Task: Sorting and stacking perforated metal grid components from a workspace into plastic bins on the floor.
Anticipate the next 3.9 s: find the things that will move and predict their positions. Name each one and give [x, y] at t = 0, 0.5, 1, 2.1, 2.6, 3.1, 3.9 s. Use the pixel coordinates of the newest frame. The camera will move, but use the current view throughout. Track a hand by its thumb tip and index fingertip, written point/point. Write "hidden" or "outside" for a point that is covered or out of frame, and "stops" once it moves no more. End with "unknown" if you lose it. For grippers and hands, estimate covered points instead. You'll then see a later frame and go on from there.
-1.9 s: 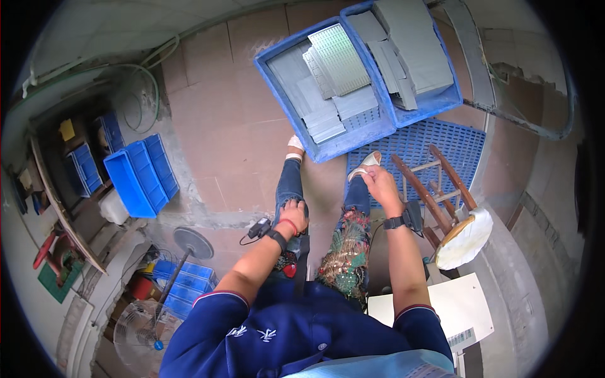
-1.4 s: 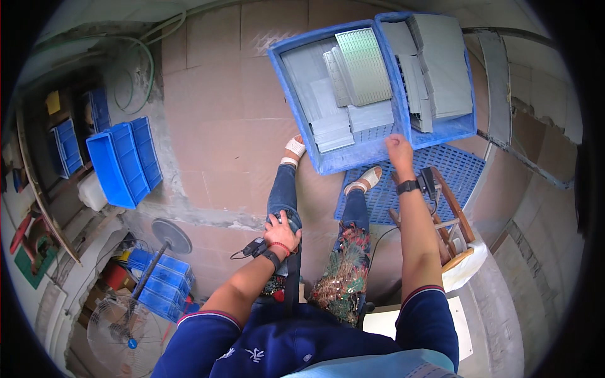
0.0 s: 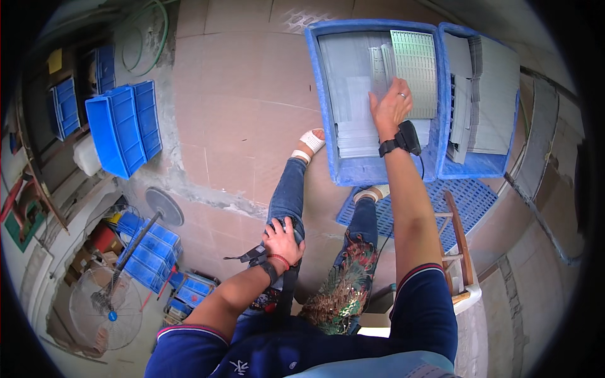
thick stack of slotted metal sheets: [415, 72] [415, 72] [415, 72] [418, 77] [419, 77] [375, 110] [322, 132]
smaller stack of slotted metal sheets: [381, 68] [381, 68] [381, 68] [381, 68] [381, 68] [381, 68] [395, 80]
left hand: [300, 244]/[285, 218] [301, 243]/[285, 217] [360, 137]/[342, 123] [404, 81]/[389, 81] [410, 89]/[399, 78] [352, 134]/[345, 113] [312, 156]/[310, 142]
right hand: [374, 94]/[396, 80] [414, 123]/[420, 127] [389, 179]/[389, 178] [380, 202]/[378, 201] [375, 204]/[373, 203] [388, 196]/[385, 195] [392, 92]/[423, 95]

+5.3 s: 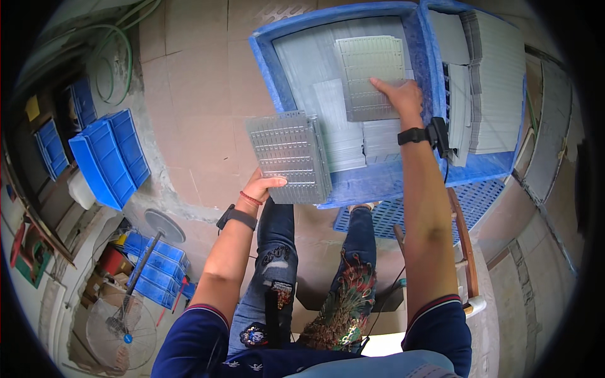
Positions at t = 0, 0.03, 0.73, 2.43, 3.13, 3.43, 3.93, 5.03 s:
thick stack of slotted metal sheets: [288, 157] [289, 157] [290, 158] [292, 158] [292, 158] [291, 158] [292, 157] [230, 250]
smaller stack of slotted metal sheets: [374, 77] [375, 77] [370, 77] [344, 81] [332, 89] [326, 84] [324, 80] [395, 321]
left hand: [283, 181]/[285, 162] [283, 181]/[285, 162] [285, 181]/[286, 162] [285, 182]/[288, 163] [284, 180]/[288, 161] [283, 179]/[288, 159] [284, 179]/[290, 159] [201, 272]/[216, 230]
right hand: [374, 84]/[404, 85] [373, 84]/[404, 85] [372, 63]/[404, 61] [359, 73]/[371, 56] [335, 89]/[345, 71] [319, 95]/[346, 65] [331, 94]/[342, 81] [396, 314]/[409, 298]

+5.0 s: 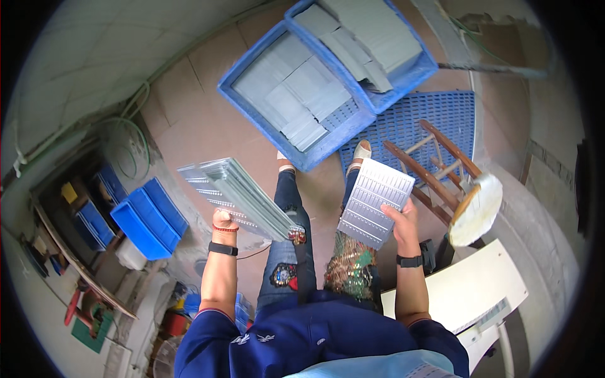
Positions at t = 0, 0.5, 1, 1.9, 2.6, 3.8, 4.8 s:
thick stack of slotted metal sheets: [241, 197] [320, 286] [484, 354] hidden hidden [503, 322] [495, 349]
smaller stack of slotted metal sheets: [375, 203] [404, 272] [446, 283] [440, 331] [411, 362] [400, 368] [443, 353]
left hand: [226, 215]/[230, 188] [282, 274]/[307, 249] [486, 333]/[507, 276] unknown
right hand: [385, 206]/[390, 191] [413, 283]/[423, 264] [453, 294]/[455, 281] [437, 344]/[439, 334] [404, 374]/[408, 363] [396, 377]/[395, 369] [438, 364]/[439, 357]

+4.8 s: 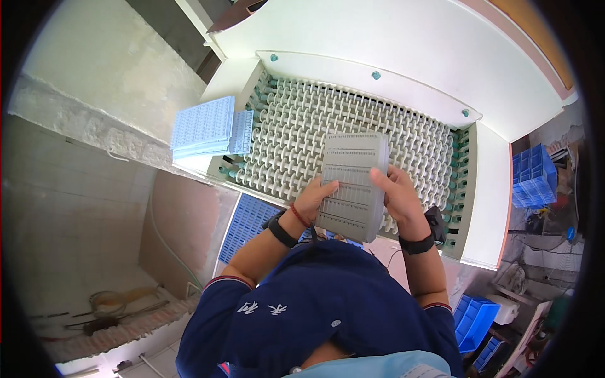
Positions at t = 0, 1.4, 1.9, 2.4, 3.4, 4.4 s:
thick stack of slotted metal sheets: [208, 128] [208, 128] [208, 128] [208, 128] [205, 144] [207, 137]
smaller stack of slotted metal sheets: [353, 185] [166, 112] [198, 120] [202, 121] [206, 122] [213, 124]
metal sheet with round holes: hidden [468, 196] [513, 224] [496, 221] [486, 215] [486, 215]
left hand: [338, 183]/[349, 177] [155, 138]/[157, 115] [192, 147]/[190, 124] [190, 149]/[172, 124] [158, 121]/[170, 132] [185, 113]/[199, 118]
right hand: [372, 173]/[365, 166] [492, 203]/[489, 191] [527, 233]/[523, 229] [515, 215]/[523, 217] [337, 182]/[337, 174] [250, 118]/[251, 125]

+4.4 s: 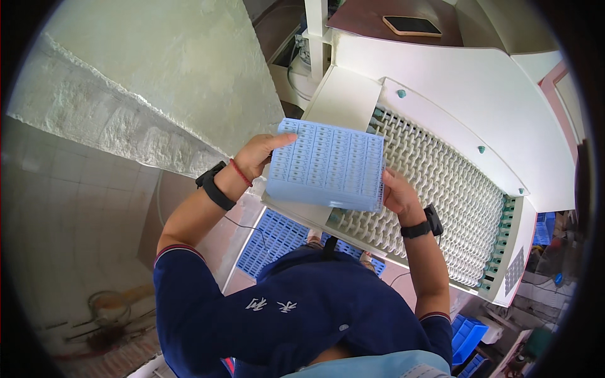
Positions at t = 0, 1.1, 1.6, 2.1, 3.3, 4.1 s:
thick stack of slotted metal sheets: [326, 180] [300, 162] [300, 158] [306, 150] [300, 160] [308, 156]
few thin shiny perforated sheets: hidden hidden hidden hidden [347, 129] [421, 80]
left hand: [293, 135]/[302, 143] [262, 172]/[256, 111] [258, 184]/[259, 106] [261, 177]/[257, 111] [275, 174]/[262, 112] [274, 173]/[270, 121]
right hand: [385, 170]/[366, 168] [357, 193]/[343, 141] [348, 235]/[360, 131] [339, 222]/[375, 123] [415, 117]/[422, 116] [489, 85]/[483, 83]

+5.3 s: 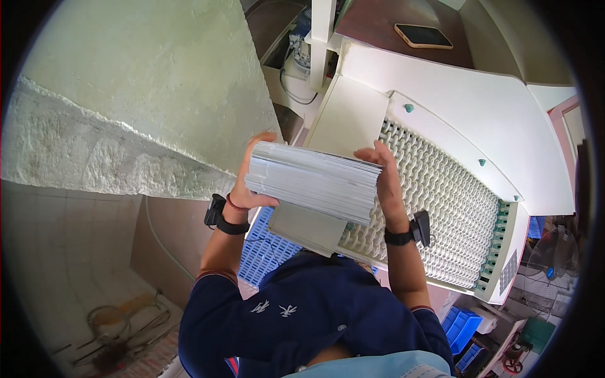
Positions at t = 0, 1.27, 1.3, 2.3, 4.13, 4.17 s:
thick stack of slotted metal sheets: [313, 181] [313, 149] [311, 149] hidden hidden hidden
left hand: [280, 204]/[267, 135] [290, 102]/[303, 115] [286, 101]/[300, 113] [498, 327]/[503, 328] [390, 368]/[390, 368] [389, 368]/[389, 368]
right hand: [398, 203]/[376, 141] [392, 177]/[395, 178] [403, 182]/[401, 182] [429, 335]/[425, 336] [323, 336]/[321, 333] [321, 334]/[318, 331]

